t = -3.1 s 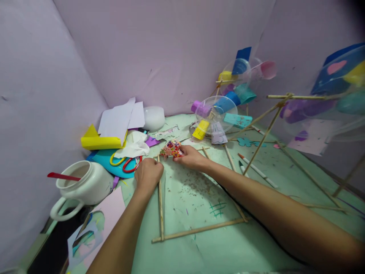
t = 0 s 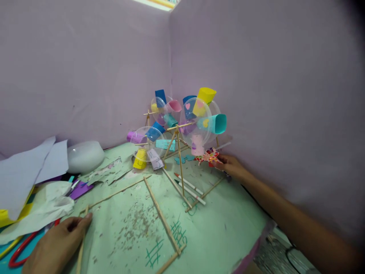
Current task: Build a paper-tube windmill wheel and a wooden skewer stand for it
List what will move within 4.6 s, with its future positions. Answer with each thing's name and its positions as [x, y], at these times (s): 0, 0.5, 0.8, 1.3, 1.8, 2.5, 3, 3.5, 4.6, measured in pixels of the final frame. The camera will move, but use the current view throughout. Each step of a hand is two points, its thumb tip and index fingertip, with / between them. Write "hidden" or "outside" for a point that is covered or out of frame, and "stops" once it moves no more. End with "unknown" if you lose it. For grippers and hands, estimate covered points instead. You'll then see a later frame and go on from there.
floral patterned glue gun: [210, 158] [209, 172] [209, 176] stops
square wooden skewer frame: [127, 232] [128, 243] [125, 247] [125, 246] [123, 246] [123, 242] stops
left hand: [84, 218]/[84, 225] [88, 217]/[84, 230] [85, 223]/[83, 233] [82, 223]/[81, 234] [82, 223]/[83, 234] [82, 220]/[85, 224] [83, 220]/[86, 225] [82, 220]/[86, 225] [73, 229]/[91, 211]
right hand: [213, 164]/[211, 164] [209, 171]/[210, 171] [213, 174]/[217, 175] [149, 182]/[149, 183] [152, 181]/[149, 179] [148, 181]/[148, 181] [148, 183]/[147, 184] [148, 183]/[148, 184] [148, 183]/[144, 182]

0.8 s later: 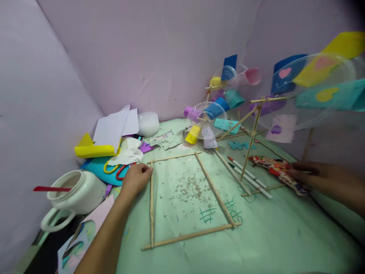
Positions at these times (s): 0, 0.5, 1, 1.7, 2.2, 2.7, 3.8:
left hand: [152, 169]/[150, 175] [151, 168]/[149, 175] [150, 168]/[150, 176] [150, 166]/[151, 170] [150, 167]/[151, 171] [150, 167]/[151, 171] [145, 170]/[153, 163]
right hand: [288, 168]/[293, 171] [206, 154]/[203, 155] [203, 155]/[199, 153] [200, 155]/[198, 155] [199, 156]/[197, 157] [199, 156]/[197, 157] [199, 156]/[194, 155]

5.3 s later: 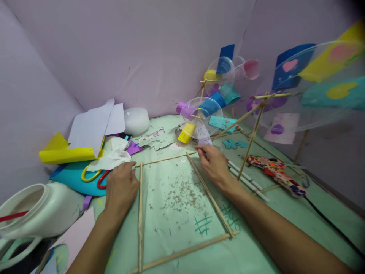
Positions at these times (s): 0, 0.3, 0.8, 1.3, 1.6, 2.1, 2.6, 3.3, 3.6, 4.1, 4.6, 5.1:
square wooden skewer frame: [176, 204] [176, 204] [176, 204] [176, 204] [176, 204] [175, 202] [177, 200] [179, 201] [178, 201] [179, 199] [177, 193] [179, 197]
left hand: [132, 171]/[136, 163] [122, 168]/[127, 162] [125, 169]/[129, 164] [136, 172]/[131, 174] [134, 172]/[130, 174] [133, 172]/[130, 175] [132, 173]/[132, 179] [148, 204]/[135, 210] [147, 195]/[133, 208] [145, 192]/[137, 200] [142, 190]/[131, 199] [145, 189]/[135, 200]
right hand: [200, 151]/[195, 148] [208, 147]/[202, 143] [215, 142]/[205, 138] [207, 182]/[214, 184] [208, 191]/[215, 190] [202, 189]/[212, 190] [203, 187]/[213, 189] [203, 194]/[215, 197] [201, 187]/[211, 194] [205, 184]/[209, 190] [203, 184]/[211, 190] [208, 182]/[212, 182]

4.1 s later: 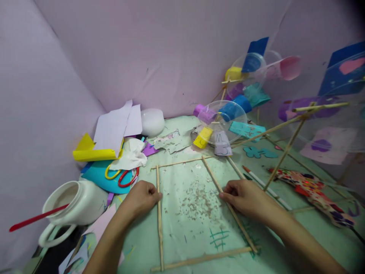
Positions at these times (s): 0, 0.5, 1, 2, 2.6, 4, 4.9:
left hand: [160, 195]/[152, 202] [158, 195]/[148, 203] [161, 192]/[151, 202] [159, 199]/[148, 209] [155, 172]/[152, 164] [156, 170]/[156, 173] [157, 170]/[156, 173]
right hand: [221, 194]/[226, 201] [221, 196]/[229, 204] [225, 193]/[230, 192] [182, 269]/[179, 268] [216, 165]/[209, 154] [208, 164]/[206, 166] [208, 165]/[207, 166]

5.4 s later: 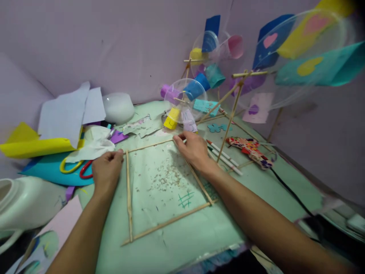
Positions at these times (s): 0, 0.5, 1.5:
left hand: [123, 153]/[123, 159] [114, 213]/[113, 212] [119, 252]/[126, 248]
right hand: [177, 138]/[179, 140] [228, 201]/[221, 201] [218, 206]/[211, 208]

